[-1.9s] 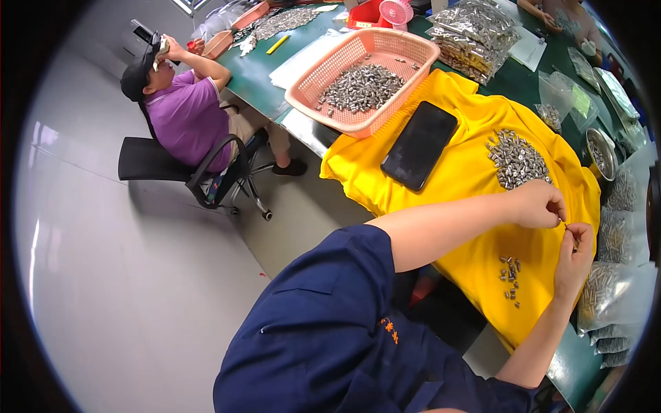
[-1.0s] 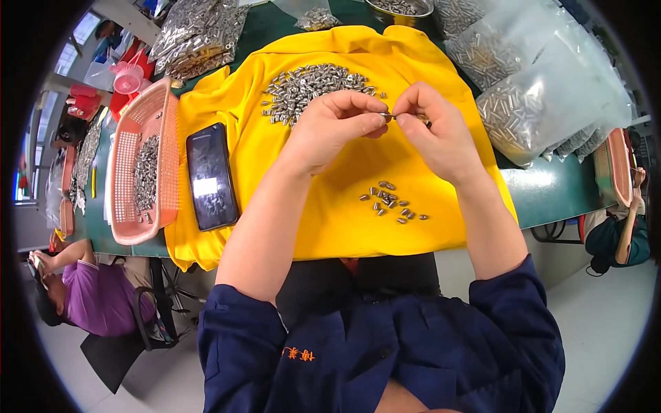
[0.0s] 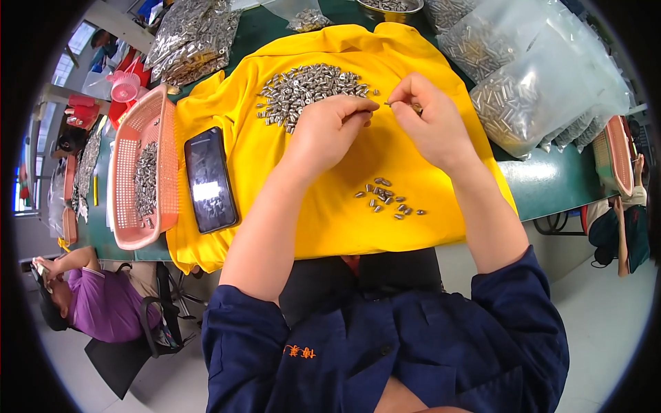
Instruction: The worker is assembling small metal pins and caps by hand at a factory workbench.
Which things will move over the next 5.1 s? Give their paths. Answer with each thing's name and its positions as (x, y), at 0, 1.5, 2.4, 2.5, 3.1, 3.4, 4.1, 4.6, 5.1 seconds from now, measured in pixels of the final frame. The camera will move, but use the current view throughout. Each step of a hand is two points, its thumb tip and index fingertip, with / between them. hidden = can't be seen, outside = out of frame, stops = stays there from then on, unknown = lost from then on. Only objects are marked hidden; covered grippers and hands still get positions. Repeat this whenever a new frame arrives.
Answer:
small brass-handled metal pin tool: (407, 105) (426, 94) (415, 101) (409, 106) (400, 114) (399, 115) (402, 115) (405, 106) (403, 111)
small silver metal cap: hidden hidden (370, 102) (369, 103) (379, 112) (376, 115) (381, 115) (366, 106) (377, 110)
left hand: (364, 117)/(372, 106) (382, 160)/(389, 150) (371, 105)/(373, 96) (364, 107)/(368, 95) (372, 113)/(376, 106) (371, 116)/(373, 107) (374, 118)/(378, 110) (360, 111)/(365, 100) (364, 108)/(369, 100)
right hand: (398, 104)/(397, 102) (415, 93)/(416, 89) (406, 102)/(406, 96) (400, 107)/(400, 102) (391, 116)/(393, 110) (392, 116)/(390, 110) (393, 118)/(395, 111) (397, 106)/(400, 98) (390, 111)/(389, 104)

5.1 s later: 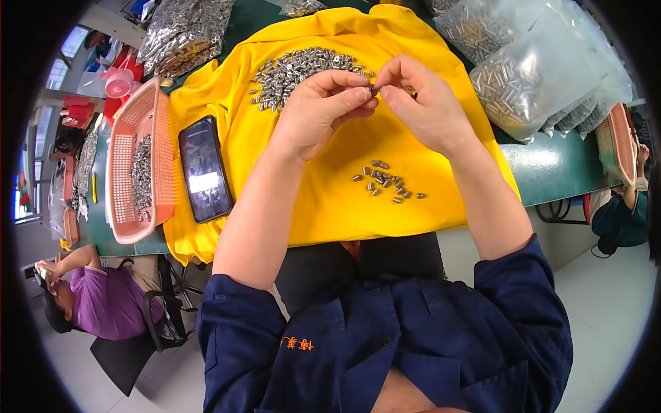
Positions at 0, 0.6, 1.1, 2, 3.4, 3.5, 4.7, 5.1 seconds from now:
small brass-handled metal pin tool: (399, 91) (396, 96) (397, 92) (406, 94) (421, 66) (420, 67) (392, 101) (402, 89)
small silver metal cap: hidden hidden hidden hidden hidden (372, 55) (372, 101) (355, 93)
left hand: (359, 89)/(363, 81) (368, 93)/(369, 87) (370, 93)/(371, 85) outside (370, 75)/(368, 69) (365, 64)/(368, 60) (366, 104)/(367, 98) (350, 97)/(355, 86)
right hand: (386, 91)/(384, 85) (387, 97)/(387, 91) (386, 94)/(387, 87) (395, 98)/(398, 89) (409, 63)/(410, 59) (407, 66)/(407, 62) (383, 101)/(384, 94) (393, 89)/(394, 85)

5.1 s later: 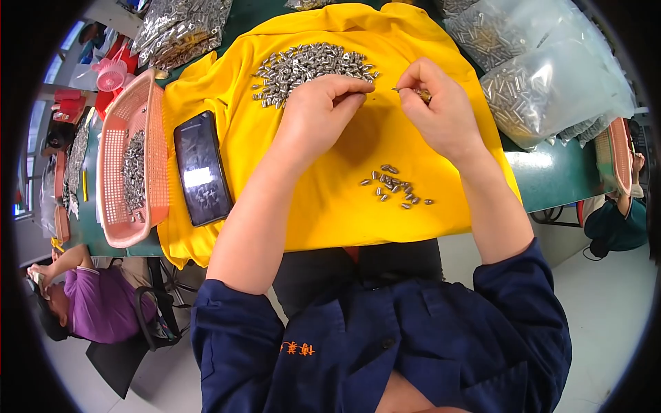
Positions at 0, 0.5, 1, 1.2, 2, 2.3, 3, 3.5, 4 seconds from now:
small brass-handled metal pin tool: (415, 92) (411, 97) (408, 102) (407, 102) (427, 80) (426, 82) (412, 96) (407, 102) (425, 86)
small silver metal cap: (366, 93) (375, 93) (384, 101) (383, 101) (418, 171) stops
small silver metal cap: hidden hidden hidden hidden hidden hidden (384, 96) (386, 102) (360, 89)
left hand: (359, 97)/(365, 85) (364, 92)/(369, 84) (374, 98)/(377, 92) (374, 98)/(376, 93) (358, 88)/(357, 84) (352, 89)/(353, 85) (372, 95)/(375, 85) (377, 104)/(379, 95) (355, 90)/(356, 83)
right hand: (406, 92)/(407, 88) (402, 99)/(401, 92) (399, 103)/(399, 98) (395, 102)/(395, 98) (415, 79)/(416, 75) (415, 81)/(416, 77) (402, 98)/(400, 93) (401, 105)/(402, 99) (408, 87)/(408, 83)

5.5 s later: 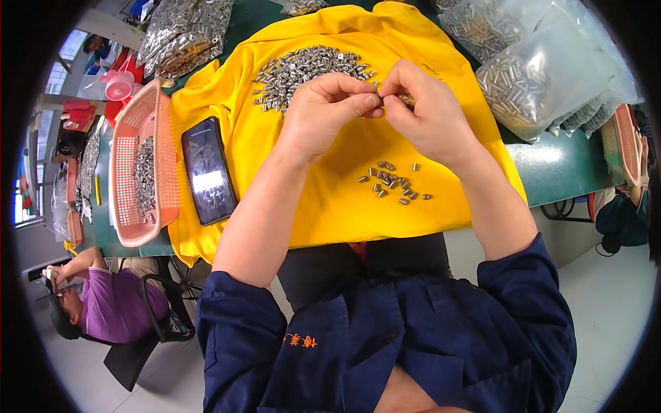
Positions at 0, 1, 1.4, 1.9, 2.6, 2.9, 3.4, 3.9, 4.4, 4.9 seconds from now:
small brass-handled metal pin tool: (401, 98) (410, 64) (421, 65) (431, 55) (425, 67) (406, 73) (403, 96) (399, 97) (398, 94) (405, 96)
small silver metal cap: (379, 100) (404, 168) stops
small silver metal cap: hidden hidden hidden hidden (379, 81) (379, 87) (377, 98) (377, 97) (376, 94) (370, 98)
left hand: (368, 96)/(371, 90) (384, 129)/(390, 123) (379, 84)/(378, 85) (381, 79)/(383, 75) (376, 85)/(374, 79) (358, 84)/(360, 75) (366, 97)/(371, 88) (370, 101)/(372, 91) (367, 99)/(368, 88) (350, 85)/(348, 81)
right hand: (391, 99)/(392, 95) (401, 64)/(400, 60) (412, 66)/(410, 64) (421, 58)/(419, 55) (419, 71)/(414, 68) (397, 79)/(393, 75) (390, 97)/(389, 93) (389, 100)/(391, 93) (388, 97)/(390, 92) (405, 92)/(409, 86)

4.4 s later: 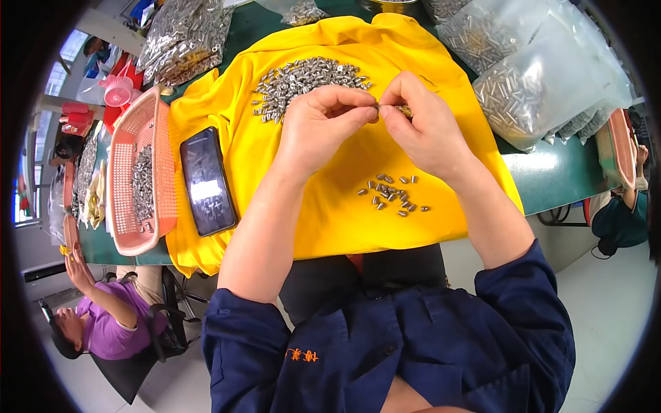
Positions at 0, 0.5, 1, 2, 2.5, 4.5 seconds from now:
small brass-handled metal pin tool: (398, 107) (405, 109) (397, 116) (449, 78) (414, 102) (397, 113)
small silver metal cap: (376, 107) (370, 111) (368, 120) hidden hidden hidden
left hand: (367, 112)/(368, 101) (351, 98)/(348, 94) (357, 121)/(360, 109) (277, 69)/(274, 64) outside unknown
right hand: (388, 110)/(390, 105) (404, 106)/(409, 100) (387, 117)/(390, 112) (429, 80)/(432, 78) (406, 104)/(408, 99) (388, 116)/(386, 110)

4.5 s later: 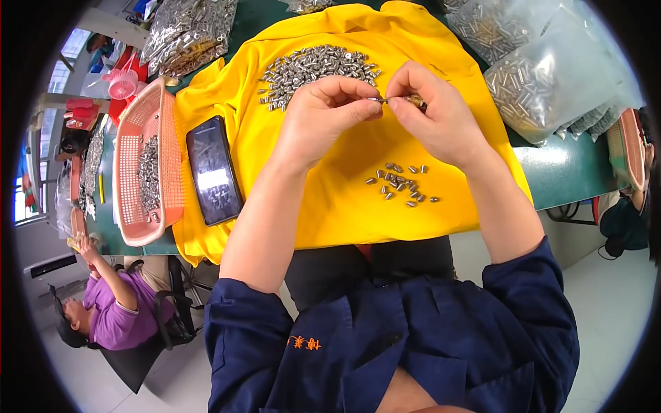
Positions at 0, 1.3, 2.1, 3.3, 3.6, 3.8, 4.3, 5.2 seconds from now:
small brass-handled metal pin tool: (407, 100) (407, 103) (414, 96) (402, 102) (415, 97) (414, 97) (412, 85) (415, 79)
small silver metal cap: hidden (380, 104) (362, 94) (372, 104) hidden hidden hidden hidden
right hand: (398, 104)/(396, 97) (398, 105)/(399, 99) (402, 102)/(403, 94) (399, 96)/(401, 91) (403, 99)/(406, 92) (403, 95)/(405, 90) (400, 84)/(402, 78) (404, 79)/(404, 74)

